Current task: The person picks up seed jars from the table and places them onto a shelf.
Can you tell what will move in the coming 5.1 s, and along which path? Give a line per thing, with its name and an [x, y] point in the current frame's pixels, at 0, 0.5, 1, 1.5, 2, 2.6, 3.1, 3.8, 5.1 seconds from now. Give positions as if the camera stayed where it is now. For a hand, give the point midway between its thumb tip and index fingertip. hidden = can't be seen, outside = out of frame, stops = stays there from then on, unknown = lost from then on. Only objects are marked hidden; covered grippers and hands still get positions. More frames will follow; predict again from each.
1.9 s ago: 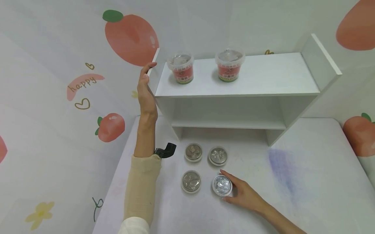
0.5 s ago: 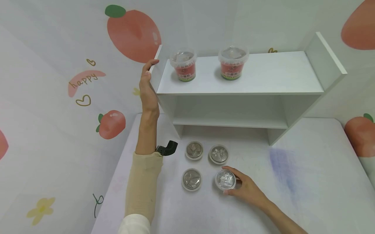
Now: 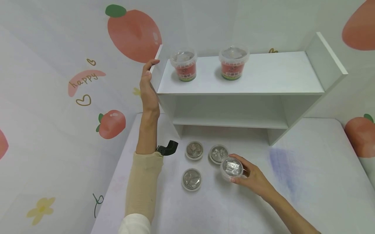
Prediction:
clear seed jar with red label: [231, 168] [236, 163] [243, 157] [252, 147] [260, 142] [272, 126] [288, 103] [292, 77] [276, 61]
right hand: [229, 168] [233, 162] [240, 157] [250, 147] [258, 142] [271, 126] [290, 100] [295, 71] [278, 49]

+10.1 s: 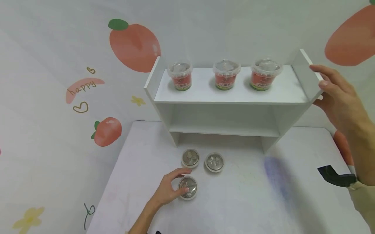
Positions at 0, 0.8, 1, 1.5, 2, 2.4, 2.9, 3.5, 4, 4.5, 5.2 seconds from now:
clear seed jar with beige label: [187, 188] [188, 188] [188, 188] [188, 188] [187, 187] [188, 187] [189, 184] [189, 179] [188, 166] [186, 150] [185, 135]
left hand: [188, 183] [189, 189] [189, 189] [188, 190] [188, 189] [188, 188] [189, 185] [189, 179] [187, 167] [183, 150] [182, 134]

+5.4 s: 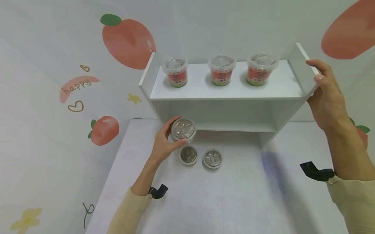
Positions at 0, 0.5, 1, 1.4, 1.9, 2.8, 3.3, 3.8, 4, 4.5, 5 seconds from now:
clear seed jar with beige label: [183, 130] [186, 119] [186, 113] [184, 111] stops
left hand: [180, 129] [183, 117] [182, 110] [181, 108] [179, 107] [176, 107] [174, 114] [172, 121] [174, 126] [175, 134] [176, 141]

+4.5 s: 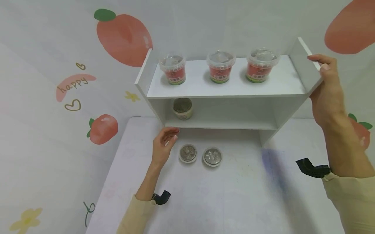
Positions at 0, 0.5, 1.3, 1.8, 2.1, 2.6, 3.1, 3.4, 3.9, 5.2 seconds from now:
left hand: [174, 133] [175, 140] [181, 148] [185, 152] [187, 153] [188, 154] [188, 153] [189, 152] [188, 151] [193, 150]

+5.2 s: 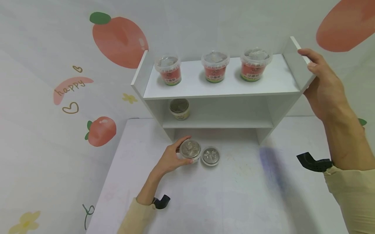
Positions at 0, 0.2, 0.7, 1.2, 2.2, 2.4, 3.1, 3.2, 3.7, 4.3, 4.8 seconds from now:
clear seed jar with beige label: [190, 150] [191, 147] [194, 143] [200, 138] [205, 122] [205, 119] [210, 110] stops
left hand: [190, 150] [191, 148] [194, 143] [200, 138] [206, 120] [206, 117] [208, 106] [208, 106] [209, 105] [206, 102] [204, 103]

